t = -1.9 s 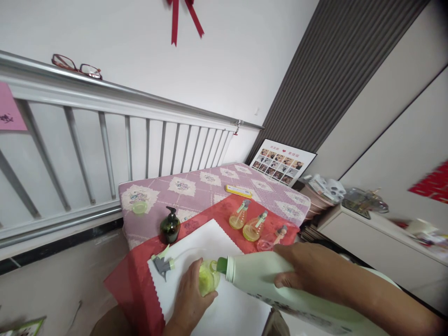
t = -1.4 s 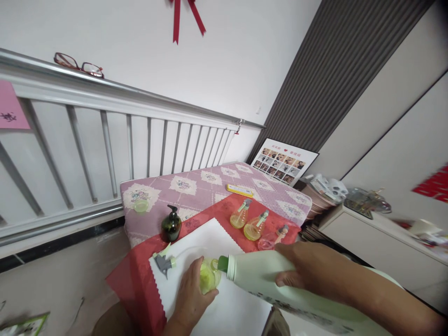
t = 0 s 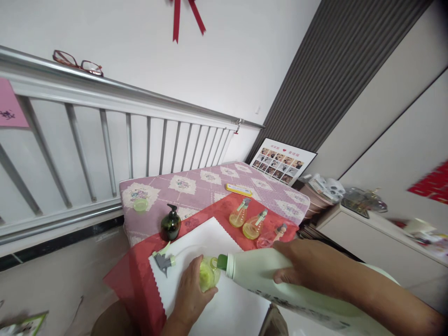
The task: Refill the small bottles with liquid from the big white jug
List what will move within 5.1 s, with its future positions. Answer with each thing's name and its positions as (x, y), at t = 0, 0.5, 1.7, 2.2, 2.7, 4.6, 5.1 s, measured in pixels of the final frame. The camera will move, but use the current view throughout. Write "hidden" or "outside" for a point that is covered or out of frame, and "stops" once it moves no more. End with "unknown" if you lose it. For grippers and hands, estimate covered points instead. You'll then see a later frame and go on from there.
big white detergent jug: (294, 286) (294, 286) (293, 285) (293, 285) (293, 286) (231, 231) (231, 231)

